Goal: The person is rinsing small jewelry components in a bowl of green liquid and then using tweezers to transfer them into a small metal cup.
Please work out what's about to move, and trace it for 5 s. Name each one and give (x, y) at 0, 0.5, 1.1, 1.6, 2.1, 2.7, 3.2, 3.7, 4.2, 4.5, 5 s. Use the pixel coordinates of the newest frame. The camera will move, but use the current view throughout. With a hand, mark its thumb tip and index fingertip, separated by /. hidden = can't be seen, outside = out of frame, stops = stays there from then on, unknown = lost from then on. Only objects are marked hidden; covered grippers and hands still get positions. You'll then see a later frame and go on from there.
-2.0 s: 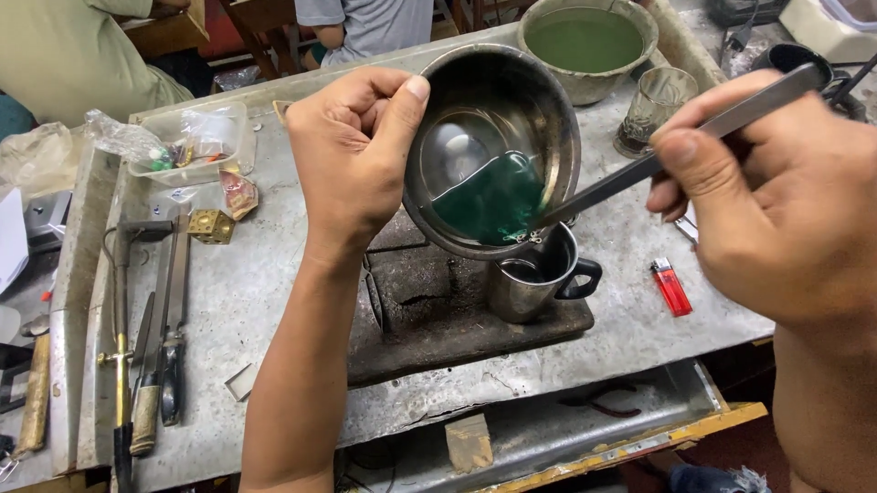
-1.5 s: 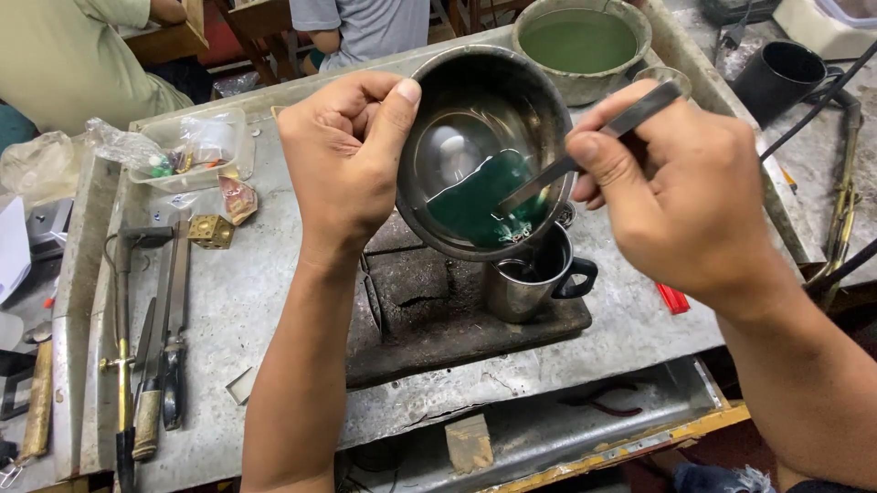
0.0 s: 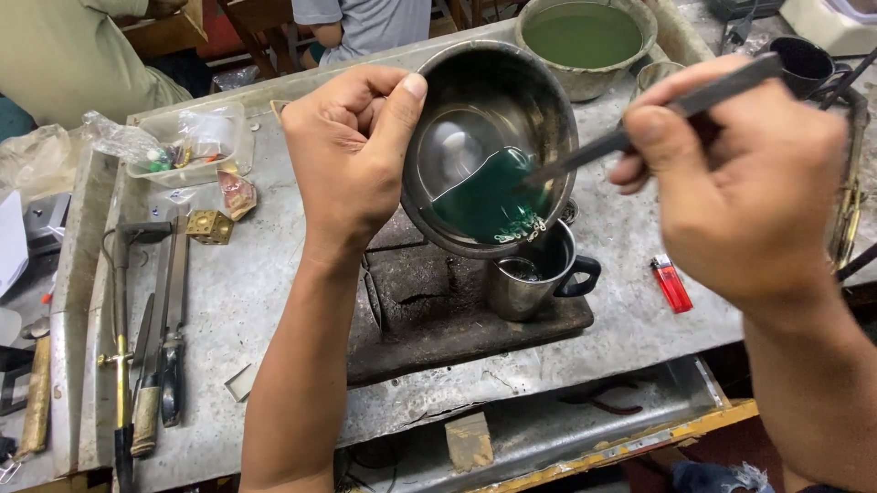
stainless steel bowl: (489, 148) (489, 147) (489, 148) (489, 148) (490, 147) (490, 147) (484, 147) (486, 148) (491, 148) (495, 149) (508, 150)
long metal tweezers: (650, 122) (618, 127) (612, 142) (616, 142) (618, 141) (618, 142) (662, 131) (669, 143) (659, 158) (659, 164) (666, 172)
left hand: (416, 77)/(425, 100) (413, 76)/(423, 101) (413, 77)/(421, 97) (412, 76)/(422, 98) (414, 76)/(422, 96) (415, 76)/(424, 99) (405, 79)/(417, 92) (412, 81)/(423, 92) (425, 84)/(438, 96) (434, 86)/(447, 98) (451, 90)/(460, 110)
right hand: (636, 98)/(636, 110) (627, 102)/(624, 116) (625, 114)/(620, 129) (627, 113)/(621, 129) (630, 114)/(624, 130) (630, 115)/(622, 132) (692, 94)/(678, 113) (702, 108)/(685, 133) (681, 131)/(667, 145) (680, 135)/(668, 151) (684, 145)/(673, 158)

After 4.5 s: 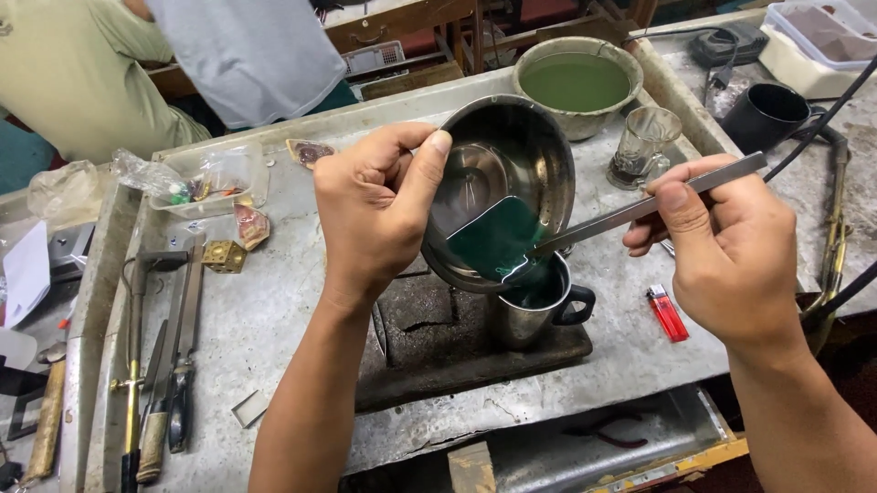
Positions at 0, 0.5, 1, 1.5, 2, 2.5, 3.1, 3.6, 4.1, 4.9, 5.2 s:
stainless steel bowl: (496, 193) (507, 195) (516, 195) (528, 200) (531, 202) (534, 203) (538, 205) (539, 204) (517, 194) (507, 191) (488, 177)
long metal tweezers: (647, 205) (653, 213) (657, 212) (665, 208) (671, 214) (656, 212) (649, 216) (634, 214) (659, 202) (641, 196) (687, 198)
left hand: (441, 139)/(452, 148) (456, 143)/(464, 159) (469, 152)/(474, 161) (480, 165)/(485, 166) (485, 170)/(486, 165) (483, 172)/(486, 167) (491, 180)/(491, 170) (491, 179)/(484, 163) (462, 155)/(468, 157) (438, 138)/(452, 144) (399, 127)/(416, 131)
right hand: (664, 180)/(654, 194) (668, 189)/(659, 200) (676, 189)/(665, 198) (684, 183)/(670, 193) (702, 187)/(686, 195) (688, 184)/(671, 194) (678, 191)/(663, 196) (663, 186)/(648, 192) (695, 173)/(673, 182) (679, 169)/(654, 180) (735, 178)/(699, 181)

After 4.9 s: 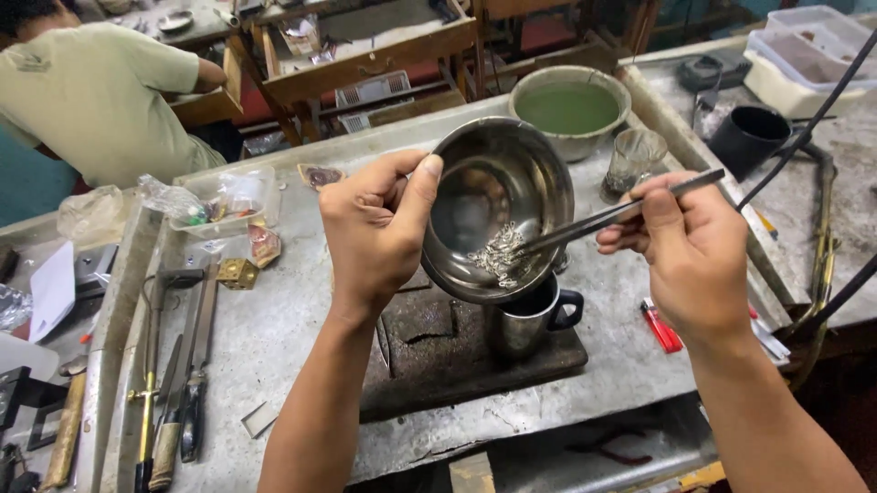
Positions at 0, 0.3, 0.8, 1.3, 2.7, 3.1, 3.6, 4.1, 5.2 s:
stainless steel bowl: (496, 210) (480, 198) (360, 241) (391, 294) stops
long metal tweezers: (619, 212) (656, 213) hidden hidden (601, 279) (601, 279) hidden hidden (389, 246)
steel mug with black handle: (521, 316) (521, 316) (521, 316) (525, 299) (482, 426) outside (210, 444) (233, 376) (302, 267)
left hand: (432, 163)/(445, 168) (398, 154)/(414, 157) (277, 227)/(288, 241) (328, 275)/(334, 294) outside/(432, 373) outside/(382, 412) (288, 428)/(186, 405) (302, 369)/(221, 351) (359, 291)/(307, 239)
right hand: (655, 188)/(635, 199) (701, 195)/(673, 199) (590, 314)/(594, 273) (593, 301)/(592, 281) (559, 336)/(531, 331) (537, 362)/(467, 367) (488, 326)/(477, 323) unknown

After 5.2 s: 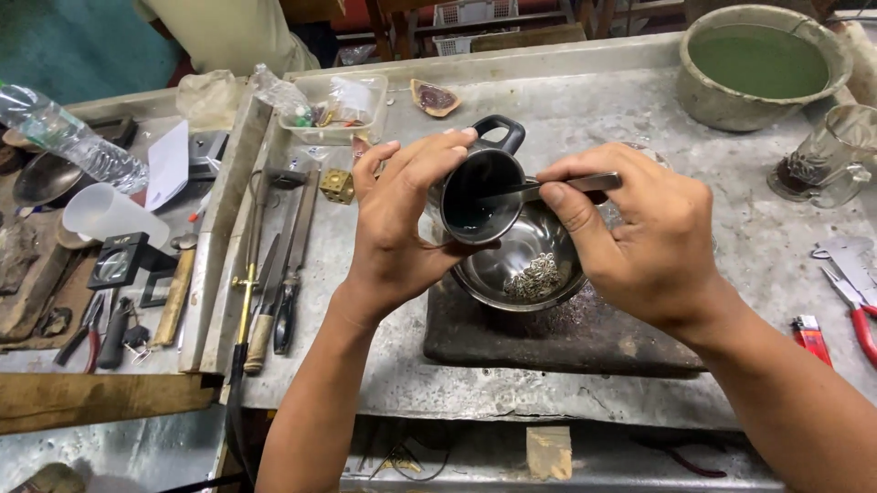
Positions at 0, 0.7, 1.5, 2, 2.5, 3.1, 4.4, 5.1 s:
long metal tweezers: (551, 188) (551, 178) (594, 185) (551, 194) (644, 186) (620, 189) (626, 195) (644, 184)
steel mug with black handle: (478, 192) (482, 197) (479, 196) (480, 197) (476, 192) (476, 192) (492, 169) (482, 183)
left hand: (501, 231)/(462, 160) (497, 217)/(483, 168) (503, 229)/(485, 172) (500, 218)/(488, 171) (503, 223)/(486, 172) (500, 209)/(504, 178) (507, 214)/(570, 207) (499, 225)/(476, 159)
right hand: (551, 184)/(548, 177) (559, 166)/(553, 161) (604, 165)/(598, 165) (543, 197)/(545, 186) (666, 159)/(662, 162) (635, 172)/(632, 178) (634, 183)/(630, 190) (670, 163)/(661, 170)

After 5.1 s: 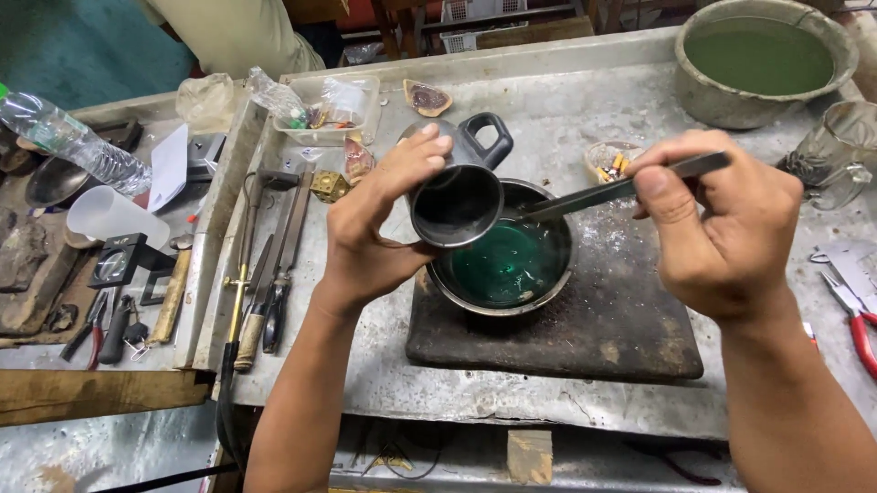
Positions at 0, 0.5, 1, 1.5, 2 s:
steel mug with black handle: (451, 188) (430, 190) (425, 209) (352, 219) (345, 213)
left hand: (471, 230)/(441, 163) (451, 219)/(418, 177) (451, 247)/(385, 182) (388, 222)/(293, 179) (446, 197)/(425, 216)
right hand: (641, 167)/(635, 174) (655, 154)/(640, 167) (642, 158)/(627, 169) (658, 147)/(645, 156) (663, 143)/(650, 153)

